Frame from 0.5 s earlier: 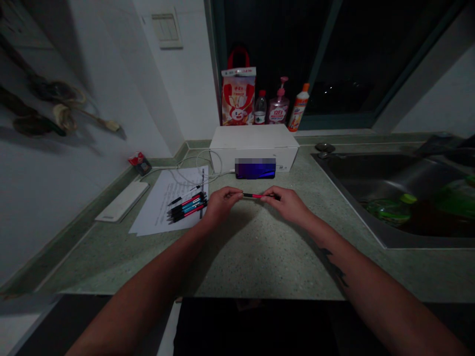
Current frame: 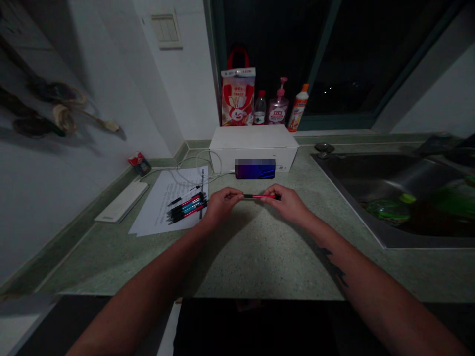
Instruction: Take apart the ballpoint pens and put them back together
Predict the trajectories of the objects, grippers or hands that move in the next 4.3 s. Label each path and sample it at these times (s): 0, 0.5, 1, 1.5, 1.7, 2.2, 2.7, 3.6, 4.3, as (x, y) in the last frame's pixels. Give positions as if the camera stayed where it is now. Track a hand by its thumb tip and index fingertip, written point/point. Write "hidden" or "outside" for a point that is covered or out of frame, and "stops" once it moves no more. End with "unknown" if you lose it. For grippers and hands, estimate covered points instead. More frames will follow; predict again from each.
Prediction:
red and black ballpoint pen: (260, 197) (264, 200) (271, 202) (285, 184) (294, 183) (294, 186) (294, 181) stops
left hand: (242, 196)/(241, 196) (256, 219)/(254, 216) (251, 208)/(251, 209) (251, 209)/(251, 210) (252, 210)/(252, 211) (250, 208)/(250, 208) (250, 209)/(251, 209) (206, 204)/(208, 204) (203, 202)/(204, 201)
right hand: (262, 199)/(263, 198) (267, 188)/(267, 182) (268, 187)/(270, 178) (276, 186)/(275, 180) (287, 185)/(289, 179) (293, 190)/(294, 185) (292, 183)/(292, 182) (278, 186)/(277, 181) (274, 189)/(272, 185)

